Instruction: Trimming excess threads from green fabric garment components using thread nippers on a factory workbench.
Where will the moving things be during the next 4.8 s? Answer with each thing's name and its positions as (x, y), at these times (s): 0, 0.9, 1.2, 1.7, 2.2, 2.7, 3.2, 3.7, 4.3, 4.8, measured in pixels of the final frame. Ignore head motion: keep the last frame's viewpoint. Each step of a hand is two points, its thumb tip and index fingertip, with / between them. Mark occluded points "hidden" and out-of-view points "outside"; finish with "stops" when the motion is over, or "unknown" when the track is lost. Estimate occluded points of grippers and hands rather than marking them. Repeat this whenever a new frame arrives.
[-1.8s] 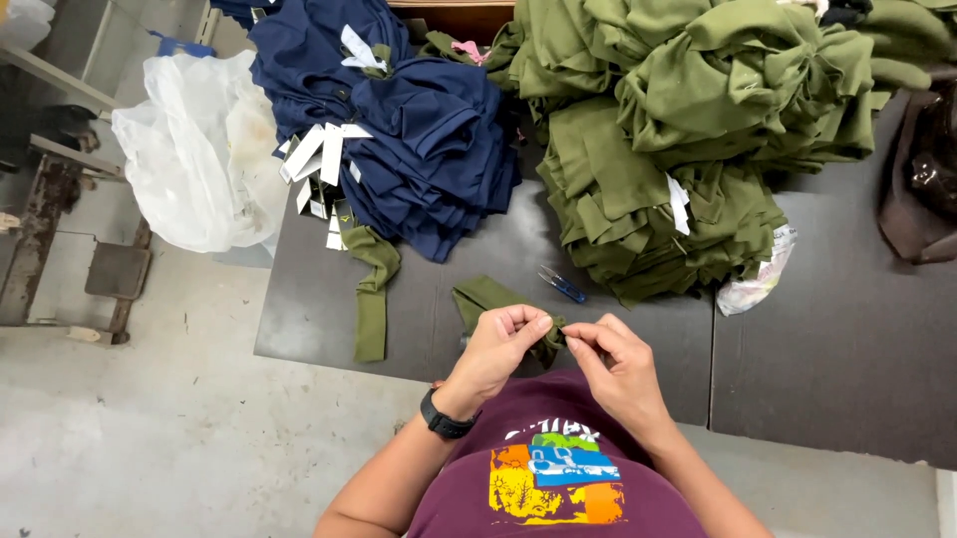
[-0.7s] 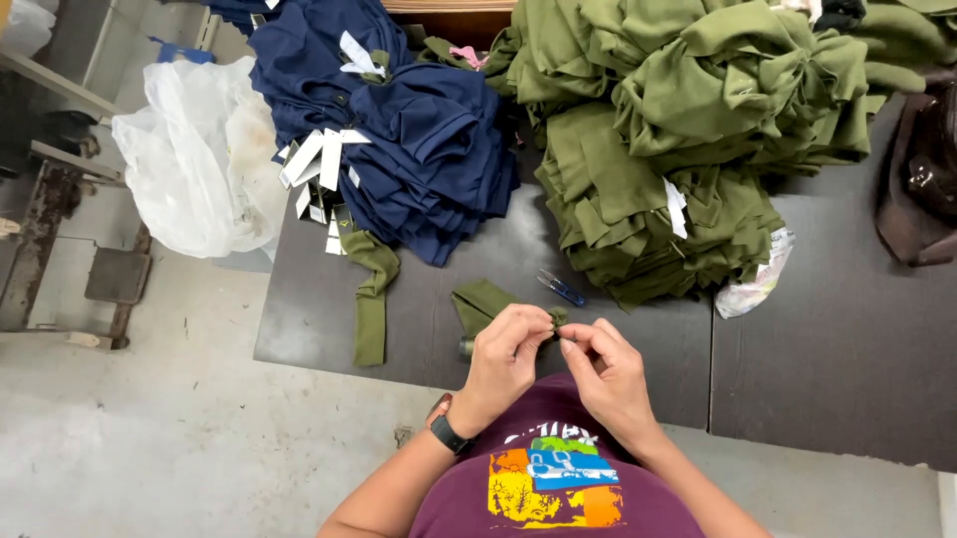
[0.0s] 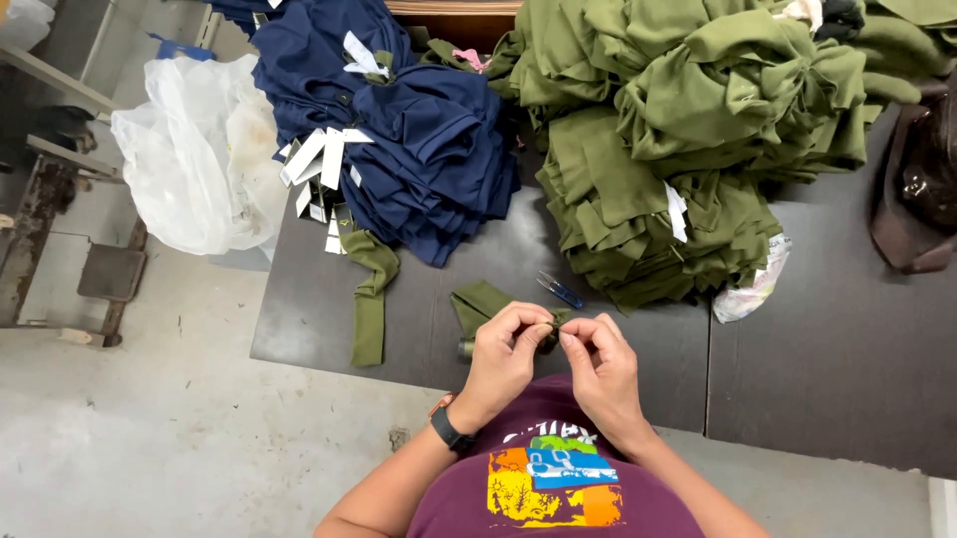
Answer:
olive green fabric strip: (499, 306) (541, 328) (541, 329) (545, 329) (545, 330) (536, 335) (533, 334) (536, 328) (522, 330) (521, 328)
left hand: (548, 320)/(550, 327) (550, 312)/(551, 323) (548, 313)/(551, 320) (546, 315)/(550, 321) (545, 314)/(550, 322) (533, 309)/(540, 318) (534, 310)/(541, 315) (530, 306)/(536, 313) (517, 296)/(522, 305) (513, 298)/(517, 305)
right hand: (567, 332)/(562, 329) (570, 313)/(561, 321) (569, 313)/(559, 321) (565, 316)/(559, 322) (564, 318)/(557, 322) (568, 324)/(556, 325) (561, 325)/(550, 323) (567, 324)/(558, 325) (542, 327)/(537, 332) (553, 316)/(546, 320)

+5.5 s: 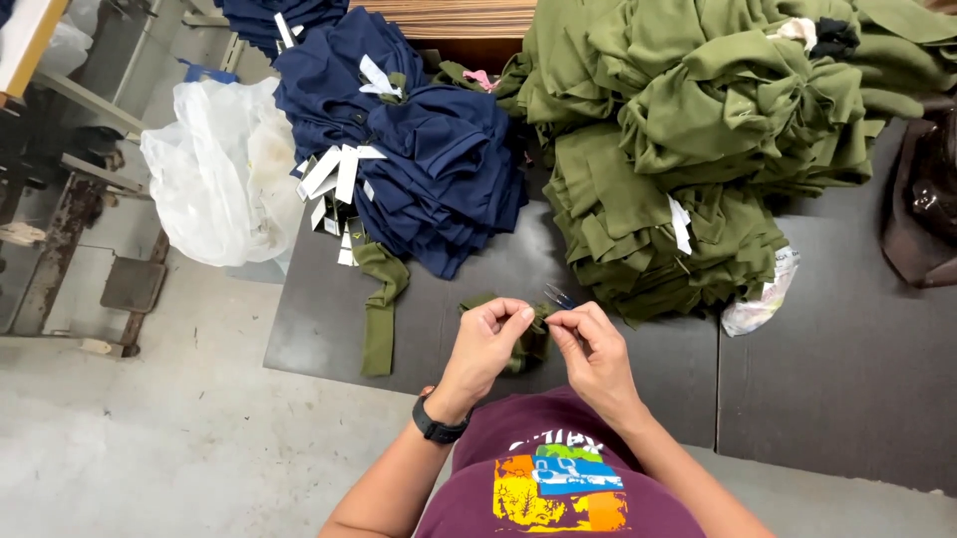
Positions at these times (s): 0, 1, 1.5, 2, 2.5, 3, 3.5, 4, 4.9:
olive green fabric strip: (532, 338) (531, 337) (533, 336) (535, 334) (520, 320) (546, 331) (548, 331) (550, 335) (545, 324)
left hand: (529, 309)/(534, 315) (529, 310)/(535, 311) (528, 313)/(535, 320) (530, 309)/(530, 318) (507, 294)/(513, 300) (524, 323)/(527, 331) (549, 348)/(545, 353) (524, 310)/(529, 314) (536, 320)/(540, 326)
right hand: (555, 326)/(546, 321) (558, 327)/(545, 322) (556, 327)/(546, 321) (558, 327)/(549, 325) (540, 330)/(537, 336) (574, 312)/(572, 320) (582, 307)/(580, 312) (580, 355)/(582, 366) (561, 341)/(559, 338)

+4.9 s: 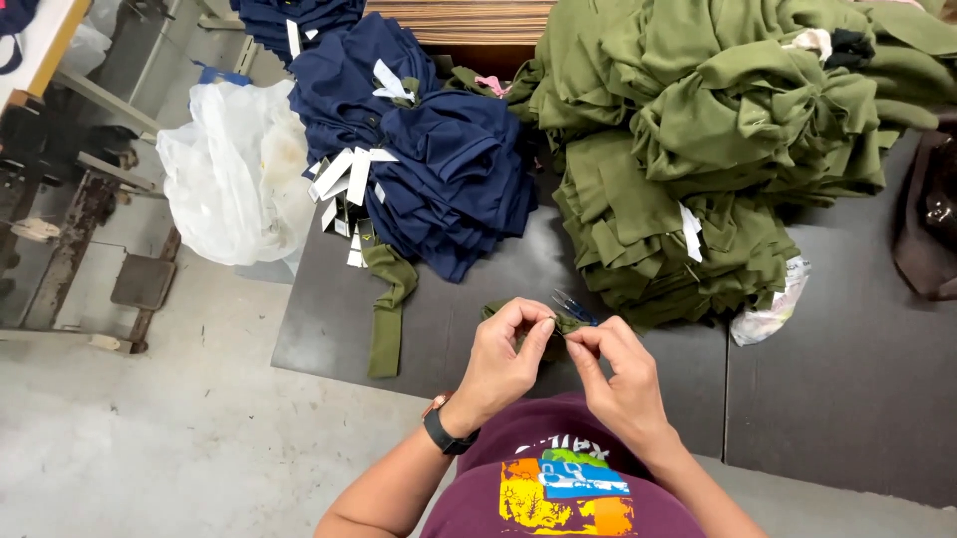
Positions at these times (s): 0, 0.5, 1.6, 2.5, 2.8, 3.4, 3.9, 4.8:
olive green fabric strip: (558, 327) (559, 330) (555, 327) (557, 324) (554, 322) (527, 310) stops

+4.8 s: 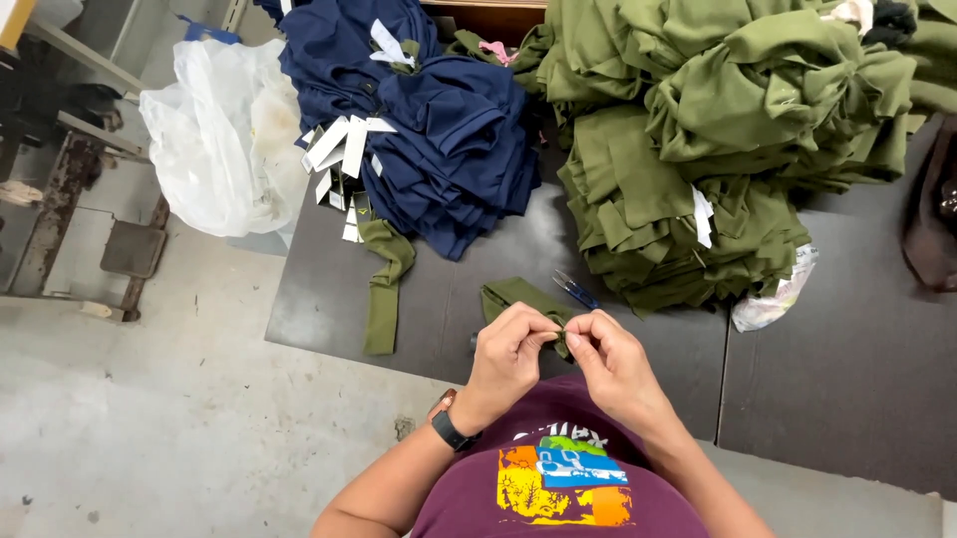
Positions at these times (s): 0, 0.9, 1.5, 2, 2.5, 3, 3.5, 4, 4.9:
olive green fabric strip: (535, 303) (535, 303) (551, 316) (549, 320) (546, 322) (548, 322) (552, 321) (556, 315) (557, 313)
left hand: (552, 324)/(557, 333) (559, 327)/(560, 340) (544, 306)/(548, 317) (545, 302)/(549, 309) (541, 300)/(546, 306) (544, 303)/(549, 307) (548, 307)/(555, 313) (543, 315)/(551, 320) (549, 321)/(555, 327)
right hand: (572, 333)/(563, 339) (573, 328)/(563, 337) (568, 321)/(568, 319) (567, 313)/(561, 312) (566, 322)/(564, 319) (567, 328)/(563, 328) (569, 329)/(570, 318) (572, 336)/(570, 330) (573, 341)/(570, 338)

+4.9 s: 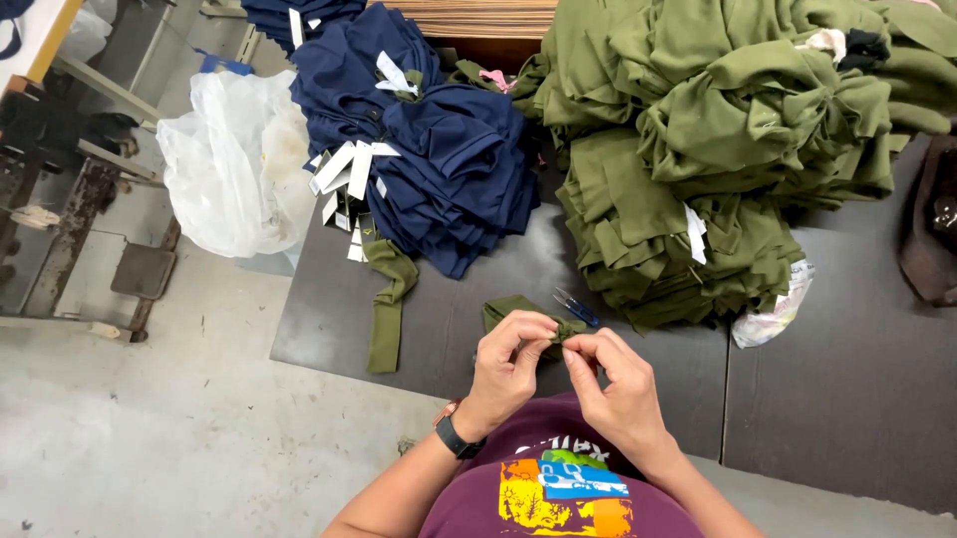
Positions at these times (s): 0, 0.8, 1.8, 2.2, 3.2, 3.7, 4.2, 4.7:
olive green fabric strip: (553, 327) (552, 331) (552, 339) (553, 339) (559, 336) (526, 319) (489, 314) (541, 325)
left hand: (546, 334)/(551, 341) (545, 327)/(551, 334) (551, 324)/(556, 331) (552, 323)/(558, 327) (561, 304)/(564, 308) (500, 267)/(507, 272) (436, 250)/(444, 253) (542, 277)/(546, 289)
right hand: (570, 354)/(566, 351) (570, 334)/(567, 338) (574, 320)/(570, 331) (574, 323)/(569, 332) (570, 309)/(565, 307) (710, 294)/(722, 306) (841, 327)/(854, 312) (576, 314)/(570, 311)

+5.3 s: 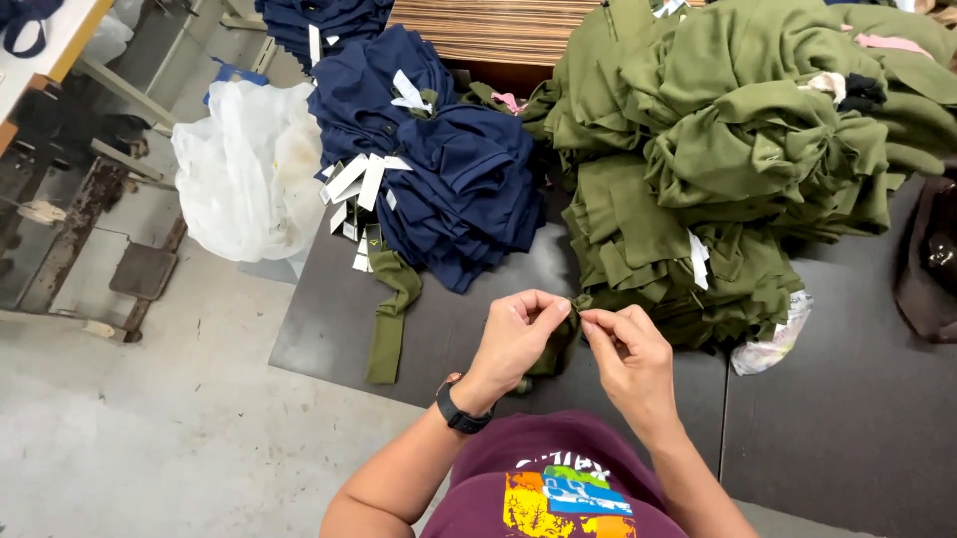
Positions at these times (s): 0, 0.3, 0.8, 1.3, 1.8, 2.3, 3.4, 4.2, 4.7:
left hand: (565, 301)/(570, 308) (569, 306)/(574, 309) (567, 309)/(574, 314) (573, 313)/(580, 318) (568, 315)/(576, 320) (566, 313)/(567, 325) (570, 324)/(575, 325) (571, 317)/(574, 319) (561, 307)/(562, 309)

